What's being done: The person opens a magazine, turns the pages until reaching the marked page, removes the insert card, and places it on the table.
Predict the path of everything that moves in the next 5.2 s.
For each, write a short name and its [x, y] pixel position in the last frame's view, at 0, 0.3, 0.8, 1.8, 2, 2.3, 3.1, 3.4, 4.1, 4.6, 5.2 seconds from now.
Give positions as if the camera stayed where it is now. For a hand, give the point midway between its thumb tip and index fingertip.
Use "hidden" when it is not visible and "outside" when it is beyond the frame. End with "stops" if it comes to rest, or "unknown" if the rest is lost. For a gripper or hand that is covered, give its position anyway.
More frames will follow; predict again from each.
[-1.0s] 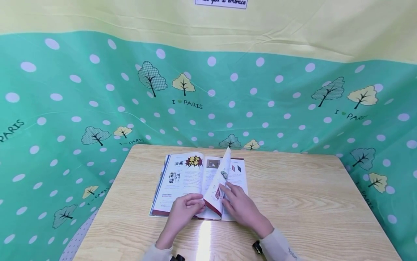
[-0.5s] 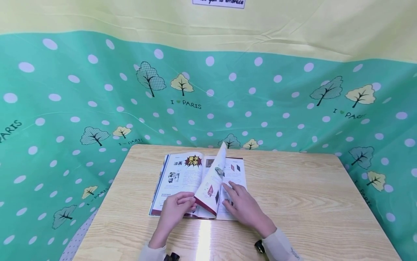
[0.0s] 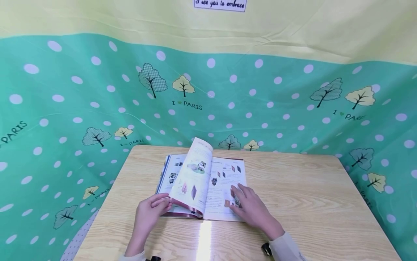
left hand: [165, 199] [154, 202] [147, 208] [148, 202] [153, 198] [167, 196] [200, 201] [201, 201] [171, 199] [152, 204] [148, 206]
right hand: [228, 197] [230, 204] [230, 211] [238, 196] [241, 193] [236, 195] [218, 195] [218, 195] [224, 211] [226, 212] [229, 211]

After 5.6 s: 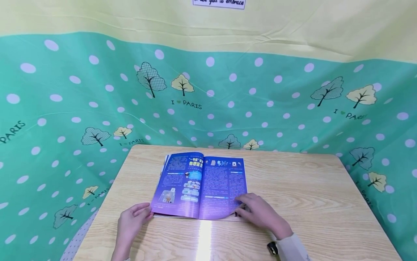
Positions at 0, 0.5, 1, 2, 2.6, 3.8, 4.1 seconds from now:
left hand: [145, 208] [144, 208] [149, 203] [202, 203] [177, 200] [147, 207] [146, 208]
right hand: [233, 207] [240, 197] [237, 195] unknown

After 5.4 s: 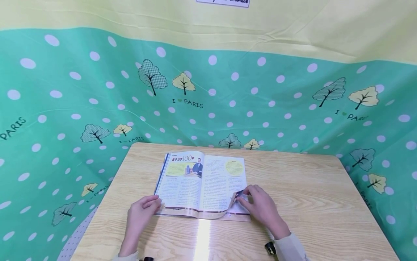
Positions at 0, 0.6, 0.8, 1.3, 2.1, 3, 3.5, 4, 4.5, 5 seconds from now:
left hand: [155, 200] [184, 197] [191, 195] [203, 198] [169, 198] [146, 207] [144, 207] [144, 205] [155, 198] [186, 193]
right hand: [239, 199] [228, 196] [223, 197] [218, 199] [225, 208] [226, 211] [228, 211] [232, 206] [242, 193] [233, 193]

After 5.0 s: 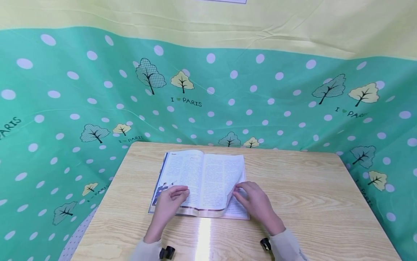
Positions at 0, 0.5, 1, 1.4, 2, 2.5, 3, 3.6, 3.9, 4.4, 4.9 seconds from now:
left hand: [185, 192] [204, 193] [198, 195] [167, 194] [150, 198] [145, 201] [147, 198] [169, 193] [180, 191] [193, 190] [203, 195]
right hand: [232, 192] [221, 193] [221, 194] [221, 204] [221, 208] [222, 209] [227, 202] [239, 190] [235, 194] [225, 190] [220, 192]

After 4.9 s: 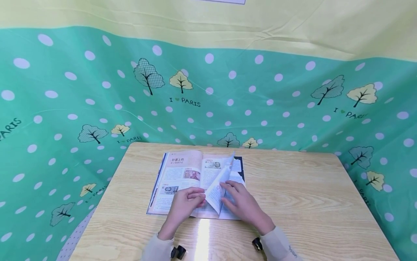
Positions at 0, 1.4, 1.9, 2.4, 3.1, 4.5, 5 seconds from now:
left hand: [202, 195] [147, 202] [145, 205] [144, 201] [158, 196] [198, 190] [205, 194]
right hand: [218, 193] [220, 209] [220, 209] [222, 211] [234, 202] [221, 194] [219, 195]

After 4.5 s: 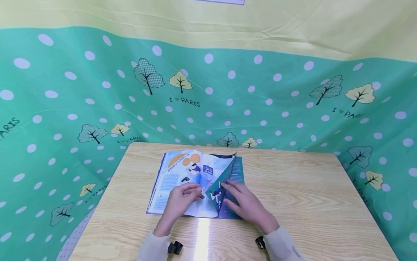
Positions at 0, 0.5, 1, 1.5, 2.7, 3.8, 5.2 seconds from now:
left hand: [198, 190] [204, 194] [186, 191] [157, 197] [145, 203] [149, 196] [201, 195]
right hand: [221, 194] [218, 195] [222, 199] [222, 207] [222, 208] [236, 192] [217, 190]

